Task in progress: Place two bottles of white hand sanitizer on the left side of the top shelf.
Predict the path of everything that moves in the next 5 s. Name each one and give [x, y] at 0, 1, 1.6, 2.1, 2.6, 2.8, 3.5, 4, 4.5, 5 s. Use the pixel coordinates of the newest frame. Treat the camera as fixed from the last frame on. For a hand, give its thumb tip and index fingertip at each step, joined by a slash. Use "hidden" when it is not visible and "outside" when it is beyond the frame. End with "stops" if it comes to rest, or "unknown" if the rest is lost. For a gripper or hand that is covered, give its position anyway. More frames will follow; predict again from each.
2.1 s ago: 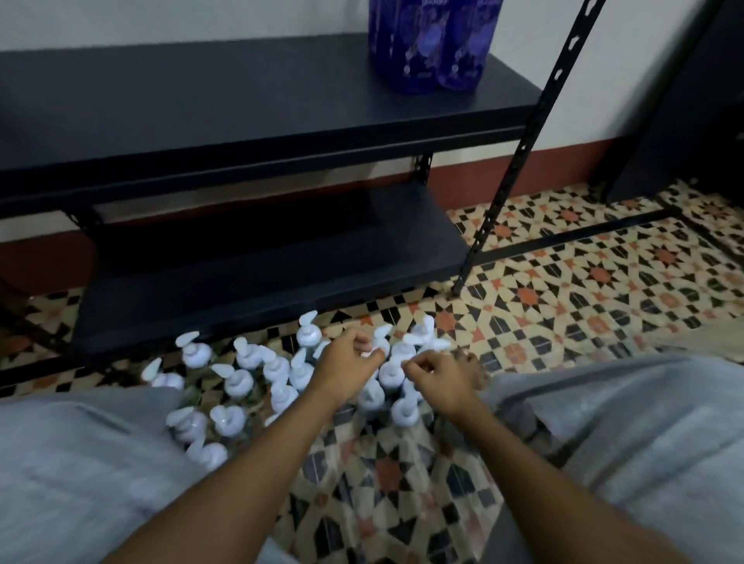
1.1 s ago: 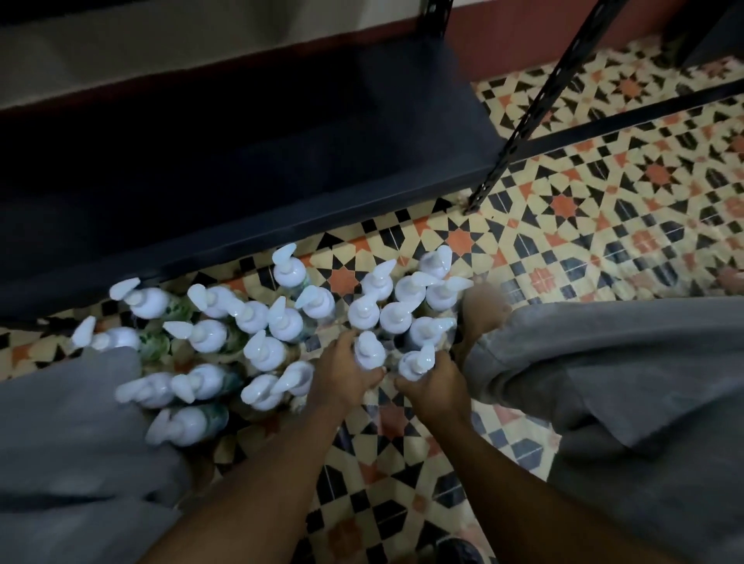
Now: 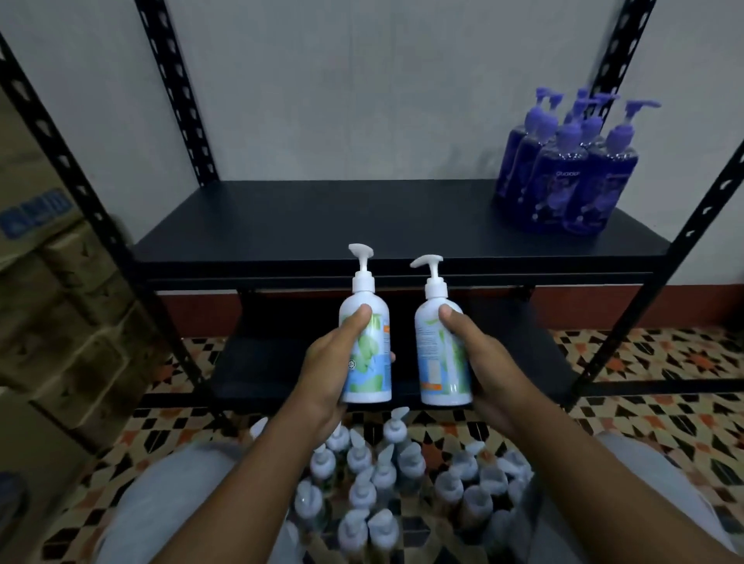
white pump bottle with blue-green label: [365, 343] [381, 346] [383, 233] [395, 188] [396, 194] [393, 195] [394, 194] [395, 194] [414, 181] [418, 194]
white pump bottle with blue-green label: [441, 347] [447, 345] [449, 240] [455, 193] [447, 190] [443, 180] [440, 170] [440, 165] [438, 171] [438, 171]
left hand: [371, 314]/[387, 329] [408, 339]/[388, 334] [409, 244]/[391, 234] [409, 189]/[404, 190] [411, 192]/[403, 195] [407, 191]/[401, 196] [408, 191]/[403, 193] [408, 192]/[403, 195] [433, 191]/[416, 177] [430, 227]/[403, 199]
right hand: [439, 314]/[418, 327] [421, 352]/[443, 334] [423, 251]/[450, 227] [433, 205]/[456, 182] [431, 215]/[456, 197] [428, 204]/[452, 190] [426, 190]/[446, 183] [423, 192]/[453, 182] [446, 220]/[458, 212] [446, 221]/[458, 213]

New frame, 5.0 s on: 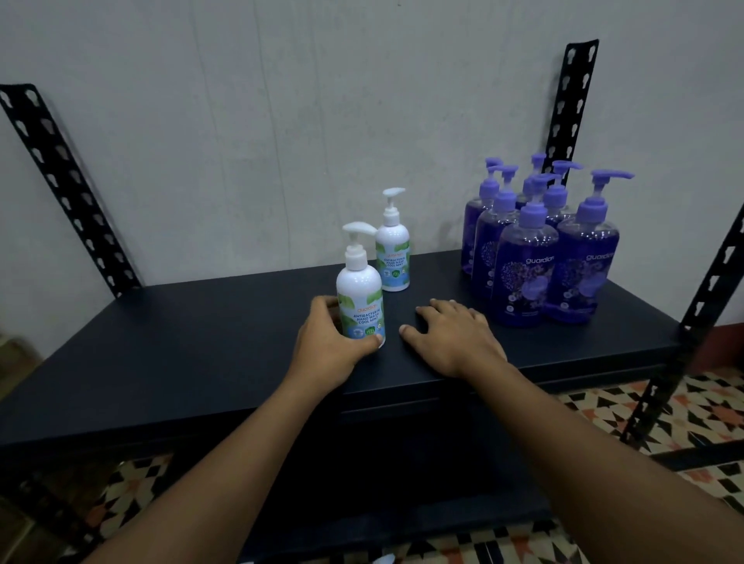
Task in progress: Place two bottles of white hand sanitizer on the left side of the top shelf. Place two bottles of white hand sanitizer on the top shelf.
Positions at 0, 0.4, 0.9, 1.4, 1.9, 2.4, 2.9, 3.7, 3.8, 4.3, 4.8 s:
white pump bottle with blue-green label: [360, 300] [353, 260] [357, 252] stops
white pump bottle with orange label: outside outside outside outside outside outside outside outside [395, 560] outside outside
white pump bottle with blue-green label: outside outside outside outside outside outside outside outside outside [385, 556] [369, 556]
left hand: [382, 338]/[346, 303] [367, 293]/[342, 276] [372, 281]/[345, 269] [366, 296]/[329, 278] [431, 487]/[418, 458] outside outside outside/[424, 549] [387, 542]/[379, 505] [209, 520]/[292, 528] outside/[254, 514]
right hand: [403, 324]/[419, 306] [402, 322]/[417, 305] [401, 323]/[416, 307] [411, 315]/[423, 324] [511, 499]/[509, 501] outside outside outside/[539, 558] [496, 543]/[497, 522] [387, 502]/[355, 515] outside/[354, 523]

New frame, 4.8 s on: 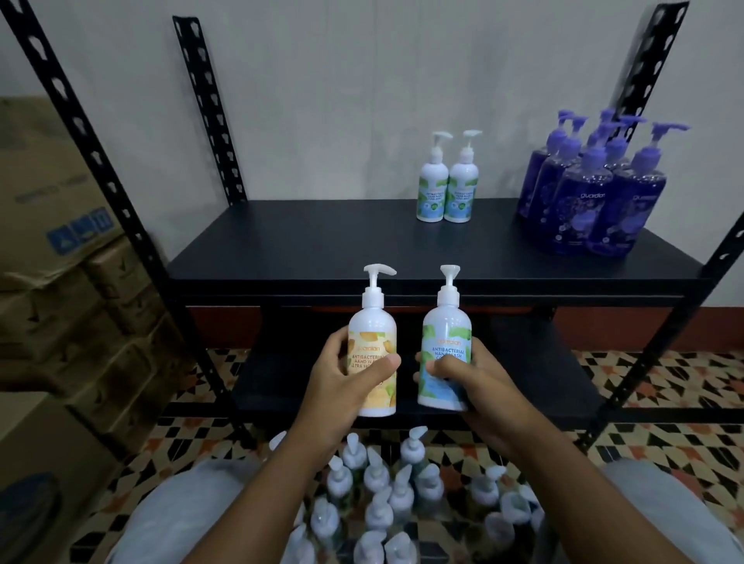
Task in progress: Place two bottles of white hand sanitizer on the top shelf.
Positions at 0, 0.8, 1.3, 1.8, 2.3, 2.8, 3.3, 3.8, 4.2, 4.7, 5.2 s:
white pump bottle with orange label: [372, 355] [377, 229] [381, 228] [385, 226] [383, 226] [379, 227] [350, 213] [351, 220] [339, 203] [335, 192] [336, 189]
white pump bottle with blue-green label: [445, 352] [443, 215] [445, 217] [435, 201] stops
left hand: [400, 358]/[370, 325] [398, 229]/[374, 214] [402, 226]/[380, 215] [405, 224]/[385, 213] [402, 225]/[382, 215] [397, 225]/[379, 217] [371, 228]/[342, 198] [367, 254]/[342, 221] [349, 233]/[330, 219] [343, 216]/[326, 207] [345, 213]/[322, 206]
right hand: [430, 371]/[430, 347] [420, 225]/[438, 210] [423, 247]/[452, 220] [418, 226]/[442, 211] [417, 221]/[440, 208] [417, 228]/[446, 217] [392, 244]/[400, 240] stops

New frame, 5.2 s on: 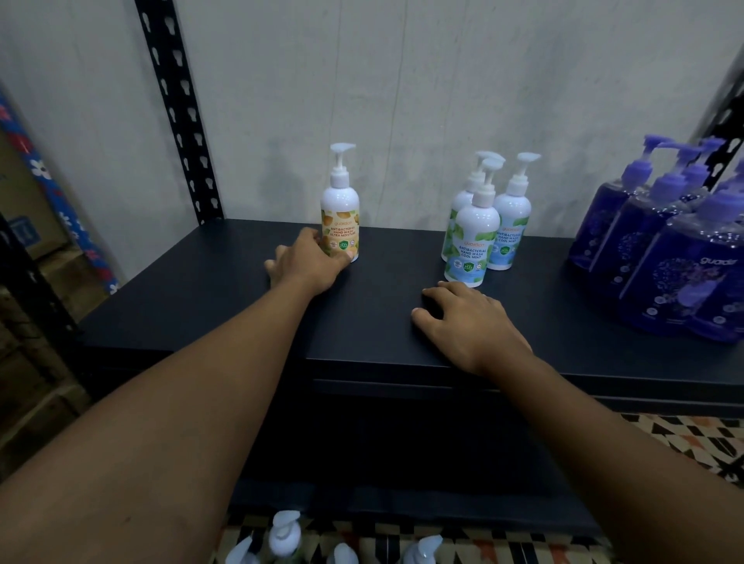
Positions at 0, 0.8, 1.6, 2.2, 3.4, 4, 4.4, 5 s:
white pump bottle with orange label: hidden outside outside outside [324, 554] [342, 544] [343, 486] [282, 291]
white pump bottle with orange label: hidden outside outside outside [453, 552] [483, 550] [459, 497] [395, 273]
left hand: [351, 249]/[320, 237] [470, 507]/[449, 473] outside outside [290, 479]/[360, 500] [382, 552]/[364, 504] [385, 508]/[342, 430] [315, 299]/[299, 284]
right hand: [417, 304]/[423, 290] [565, 516]/[563, 521] outside outside [469, 547]/[423, 495] [443, 561]/[482, 487] [427, 527]/[461, 434] [367, 295]/[403, 256]

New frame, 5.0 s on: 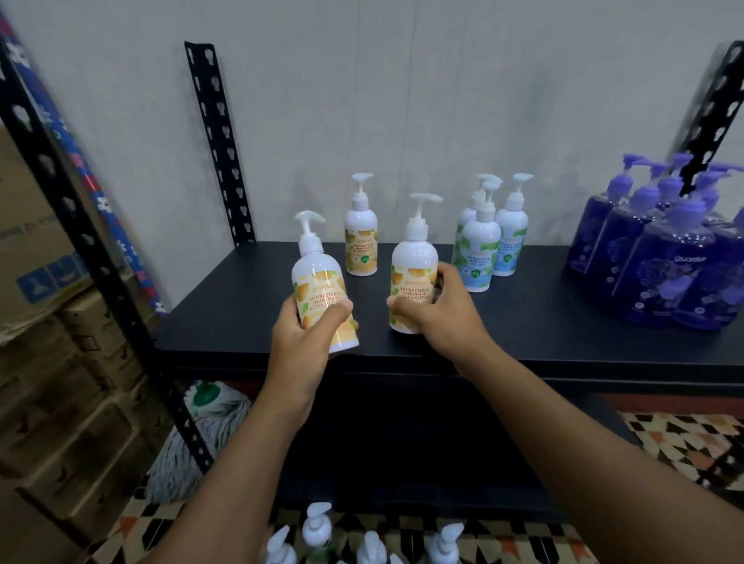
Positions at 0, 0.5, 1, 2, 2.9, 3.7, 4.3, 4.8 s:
white pump bottle with orange label: [322, 297] [329, 295] [330, 289] [334, 289] [365, 277] [360, 250] stops
white pump bottle with orange label: [413, 279] [401, 275] [393, 244] [394, 237] stops
left hand: [349, 302]/[334, 291] [357, 302]/[338, 290] [355, 296]/[335, 285] [358, 296]/[335, 284] [387, 315]/[350, 293] [372, 282]/[347, 273] [370, 311]/[342, 299] [509, 491]/[489, 465]
right hand: [389, 299]/[418, 265] [382, 311]/[413, 276] [380, 275]/[407, 252] [386, 284]/[405, 264] [399, 306]/[409, 296] [398, 305]/[406, 300] [416, 306]/[426, 321] [563, 497]/[559, 503]

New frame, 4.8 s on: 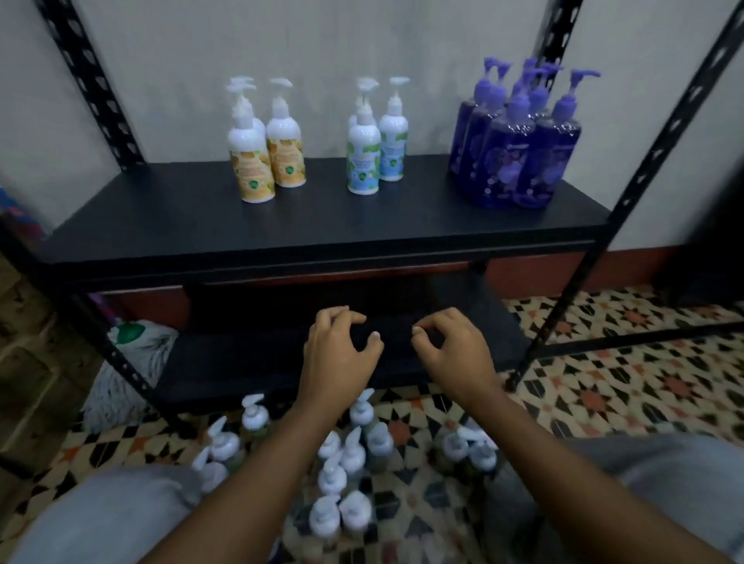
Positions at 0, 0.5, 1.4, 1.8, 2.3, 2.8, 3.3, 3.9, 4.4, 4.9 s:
white pump bottle with green leaf label: [455, 448] [455, 448] [446, 432] [381, 347] [287, 339] [258, 336] [219, 354] [91, 212] [88, 204] [97, 206]
white pump bottle with green leaf label: [482, 458] [482, 458] [489, 447] [461, 362] [376, 325] [348, 322] [315, 324] [170, 189] [176, 183] [183, 170]
left hand: [377, 332]/[366, 320] [456, 449]/[444, 435] [463, 448]/[444, 420] [387, 333]/[377, 319] [266, 302]/[308, 316] [280, 351]/[255, 328] [252, 352]/[215, 337] [117, 202]/[92, 198] [107, 193]/[90, 189] [114, 194]/[100, 193]
right hand: [415, 330]/[414, 335] [479, 477]/[483, 489] [475, 450]/[493, 449] [449, 356]/[459, 345] [365, 300]/[352, 312] [331, 343]/[330, 321] [299, 344]/[298, 319] [145, 217]/[163, 184] [157, 204]/[180, 173] [175, 206]/[204, 179]

